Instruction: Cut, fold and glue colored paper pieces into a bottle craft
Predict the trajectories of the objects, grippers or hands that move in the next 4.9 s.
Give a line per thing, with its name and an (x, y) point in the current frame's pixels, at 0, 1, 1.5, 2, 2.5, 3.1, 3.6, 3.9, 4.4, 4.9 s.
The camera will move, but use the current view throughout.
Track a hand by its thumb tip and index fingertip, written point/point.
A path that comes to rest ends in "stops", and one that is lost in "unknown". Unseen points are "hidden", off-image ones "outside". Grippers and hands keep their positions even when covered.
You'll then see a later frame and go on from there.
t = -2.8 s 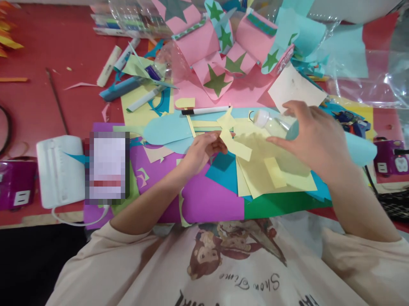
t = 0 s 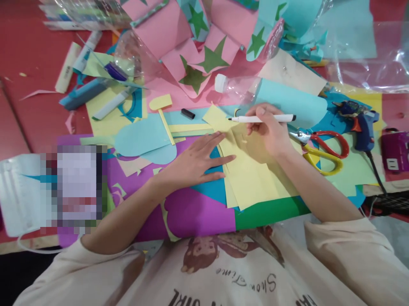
white marker pen with black tip: (263, 119) (249, 136) (248, 138) (246, 142) (246, 143) (249, 141) (256, 131) (249, 136) (253, 134) (255, 133)
left hand: (224, 176)/(236, 158) (220, 177)/(231, 163) (220, 176)/(231, 163) stops
right hand: (255, 107)/(248, 118) (232, 135)/(243, 143) (232, 138)/(241, 146) (229, 142)/(238, 149) (230, 146)/(239, 152) (233, 147)/(244, 152) (240, 131)/(248, 140) (233, 135)/(241, 144) (238, 134)/(248, 142) (243, 135)/(254, 141)

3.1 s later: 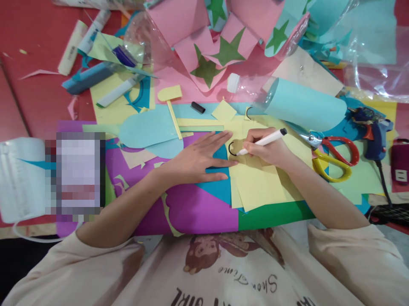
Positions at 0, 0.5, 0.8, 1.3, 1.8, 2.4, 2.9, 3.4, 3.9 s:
white marker pen with black tip: (262, 142) (270, 132) (263, 136) (267, 135) (270, 134) (266, 138) (274, 127) (269, 135) (262, 142)
irregular cut piece of yellow paper: (238, 136) (238, 135) (238, 135) (238, 135) (238, 135) (238, 136) (234, 130) (232, 126) (232, 126)
right hand: (242, 146)/(254, 152) (251, 131)/(258, 140) (243, 134)/(251, 144) (249, 133)/(258, 143) (253, 134)/(265, 142) (251, 140)/(262, 147) (258, 119)/(257, 128) (246, 129)/(251, 135) (240, 138)/(250, 145)

